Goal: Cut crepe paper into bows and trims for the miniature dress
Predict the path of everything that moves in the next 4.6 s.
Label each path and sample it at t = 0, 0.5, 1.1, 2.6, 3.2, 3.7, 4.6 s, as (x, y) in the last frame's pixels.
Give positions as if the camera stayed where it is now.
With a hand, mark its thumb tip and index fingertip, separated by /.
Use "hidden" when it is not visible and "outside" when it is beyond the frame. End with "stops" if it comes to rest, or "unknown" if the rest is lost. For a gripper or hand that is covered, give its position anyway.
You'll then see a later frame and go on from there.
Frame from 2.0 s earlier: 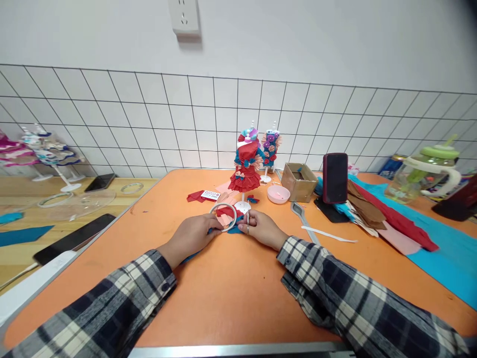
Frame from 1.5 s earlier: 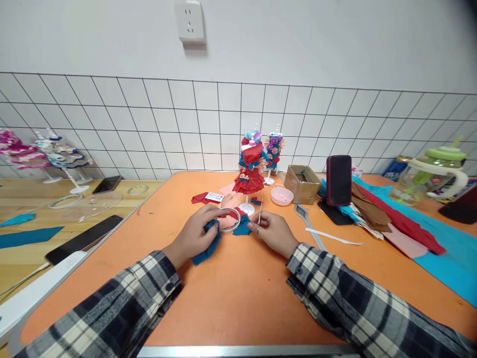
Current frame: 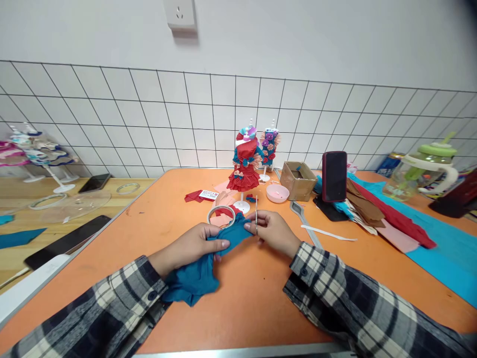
small metal scissors: (256, 215) (246, 254) (244, 253) (246, 264) (245, 261) (245, 270) (245, 263)
large teal crepe paper piece: (204, 263) (207, 259) (209, 264) (198, 283) (198, 285) (196, 292) (203, 276)
left hand: (233, 244)/(226, 250) (230, 236)/(228, 233) (228, 238)/(230, 207) (227, 246)/(229, 245) (233, 253)/(228, 253) (235, 265)/(224, 264) (228, 242)/(236, 234)
right hand: (244, 225)/(245, 223) (235, 269)/(231, 271) (237, 270)/(233, 277) (247, 287)/(229, 295) (251, 279)/(234, 299) (251, 288)/(235, 306) (242, 282)/(229, 287)

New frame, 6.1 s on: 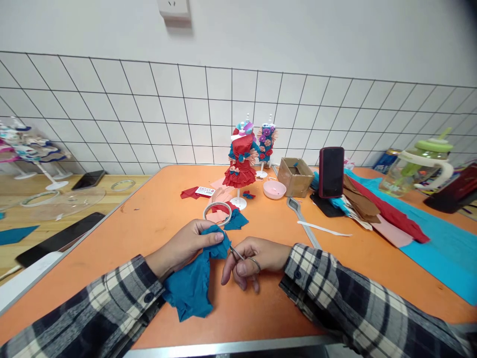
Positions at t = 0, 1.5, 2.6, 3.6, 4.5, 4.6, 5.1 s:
small metal scissors: (241, 258) (248, 224) (259, 209) (238, 249) (236, 250) (236, 253) (236, 260)
large teal crepe paper piece: (194, 277) (204, 271) (206, 271) (199, 262) (200, 265) (200, 266) (198, 270)
left hand: (226, 237)/(224, 243) (229, 242)/(233, 237) (228, 232)/(228, 233) (225, 235)/(219, 236) (228, 237)/(230, 216) (228, 238)/(229, 233) (225, 241)/(226, 240)
right hand: (237, 272)/(222, 285) (234, 227)/(234, 225) (245, 215)/(247, 213) (231, 261)/(221, 269) (228, 273)/(223, 273) (229, 278)/(222, 277) (231, 285)/(220, 285)

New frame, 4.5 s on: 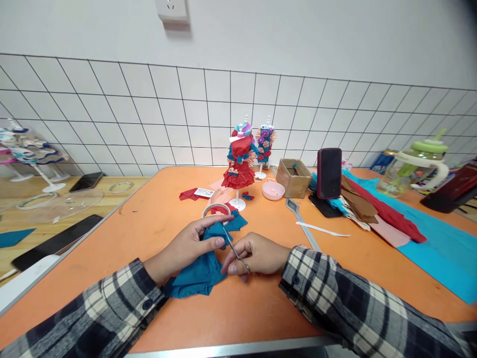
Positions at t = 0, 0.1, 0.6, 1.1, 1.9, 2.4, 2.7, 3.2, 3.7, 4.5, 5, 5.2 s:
small metal scissors: (235, 252) (235, 255) (235, 262) (234, 263) (234, 263) (234, 256) (234, 259) (234, 260) (233, 259) (233, 260) (237, 247) (235, 250)
large teal crepe paper piece: (198, 267) (198, 268) (197, 272) (197, 277) (195, 285) (195, 283) (194, 284) (192, 286) (191, 287) (191, 287) (194, 280) (194, 281)
left hand: (227, 239)/(229, 218) (226, 240)/(228, 235) (224, 243)/(225, 242) (226, 248)/(223, 249) (229, 256)/(226, 259) (226, 243)/(225, 250) (227, 247)/(226, 252) (228, 246)/(225, 253) (228, 249)/(225, 254) (228, 249)/(226, 255) (226, 238)/(232, 238) (225, 236)/(231, 233)
right hand: (227, 275)/(222, 275) (228, 280)/(221, 279) (229, 288)/(219, 287) (230, 285)/(218, 289) (232, 285)/(223, 292) (231, 278)/(221, 283) (230, 281)/(222, 286) (230, 281)/(226, 286) (230, 279)/(222, 287) (230, 277)/(223, 289) (236, 258)/(222, 257) (237, 261)/(225, 261)

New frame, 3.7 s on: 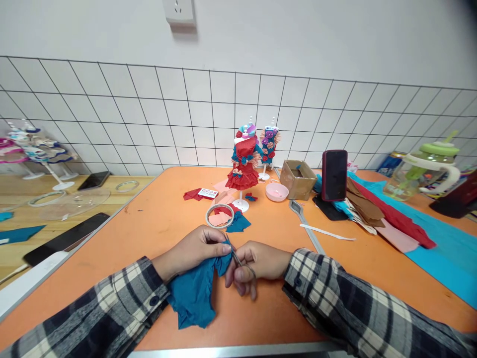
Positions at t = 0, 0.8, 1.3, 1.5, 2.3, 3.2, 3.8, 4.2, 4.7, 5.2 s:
small metal scissors: (237, 260) (238, 260) (241, 248) (240, 251) (240, 254) (239, 247) (250, 222) (252, 219) (246, 211) (249, 214)
large teal crepe paper piece: (196, 286) (196, 286) (199, 279) (199, 281) (195, 287) (196, 285) (208, 273) (212, 268) (213, 265) (214, 264)
left hand: (233, 250)/(229, 255) (232, 249)/(230, 256) (231, 238)/(236, 239) (230, 236)/(235, 234) (233, 245)/(230, 253) (230, 238)/(227, 244) (228, 228)/(234, 224) (218, 232)/(221, 225) (215, 222)/(217, 221) (218, 225)/(220, 224)
right hand: (235, 279)/(226, 287) (235, 277)/(227, 290) (241, 259)/(227, 257) (241, 262)/(229, 262) (242, 262)/(233, 272) (242, 251)/(231, 266) (236, 233)/(239, 230) (241, 229)/(243, 228) (242, 221)/(243, 221) (246, 227)/(246, 222)

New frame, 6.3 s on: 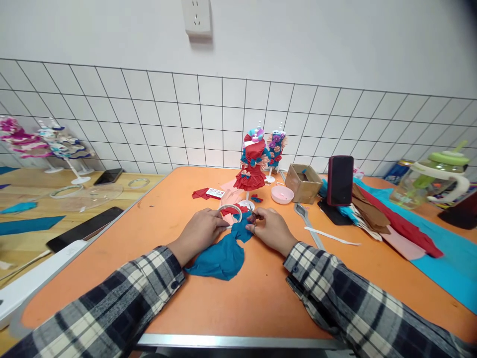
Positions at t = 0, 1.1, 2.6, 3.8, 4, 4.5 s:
small metal scissors: (252, 213) (251, 232) (257, 225) (248, 255) (247, 252) (245, 257)
large teal crepe paper piece: (220, 256) (200, 212) (236, 234) (225, 250) (225, 251) (221, 257)
left hand: (226, 227)/(231, 228) (210, 216)/(212, 212) (235, 242)/(241, 213) (238, 239)/(239, 224) (238, 240)/(239, 221) (237, 242)/(234, 238)
right hand: (248, 228)/(251, 224) (254, 248)/(254, 242) (241, 236)/(255, 227) (238, 269)/(232, 272) (239, 271)/(233, 274) (243, 284)/(228, 290)

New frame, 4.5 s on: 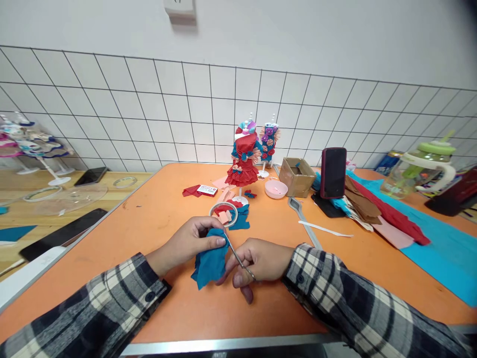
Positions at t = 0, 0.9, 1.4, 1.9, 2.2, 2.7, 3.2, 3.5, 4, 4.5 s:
small metal scissors: (237, 258) (239, 255) (239, 259) (237, 257) (236, 255) (238, 254) (238, 259) (237, 261) (237, 262) (237, 267)
large teal crepe paper piece: (212, 259) (212, 258) (213, 261) (212, 254) (212, 254) (214, 248) (214, 257) (214, 260) (217, 264) (213, 275)
left hand: (228, 242)/(225, 238) (226, 240)/(225, 242) (227, 242)/(226, 243) (223, 227)/(222, 222) (216, 216)/(217, 208) (222, 230)/(224, 221) (226, 243)/(230, 228) (227, 247)/(228, 241) (229, 245)/(228, 246) (229, 257)/(227, 255)
right hand: (233, 287)/(220, 292) (239, 276)/(222, 290) (236, 280)/(224, 292) (233, 276)/(217, 290) (233, 279)/(222, 290) (230, 277)/(223, 283) (235, 282)/(218, 293) (238, 285)/(213, 294) (239, 287)/(222, 299) (240, 291)/(224, 309)

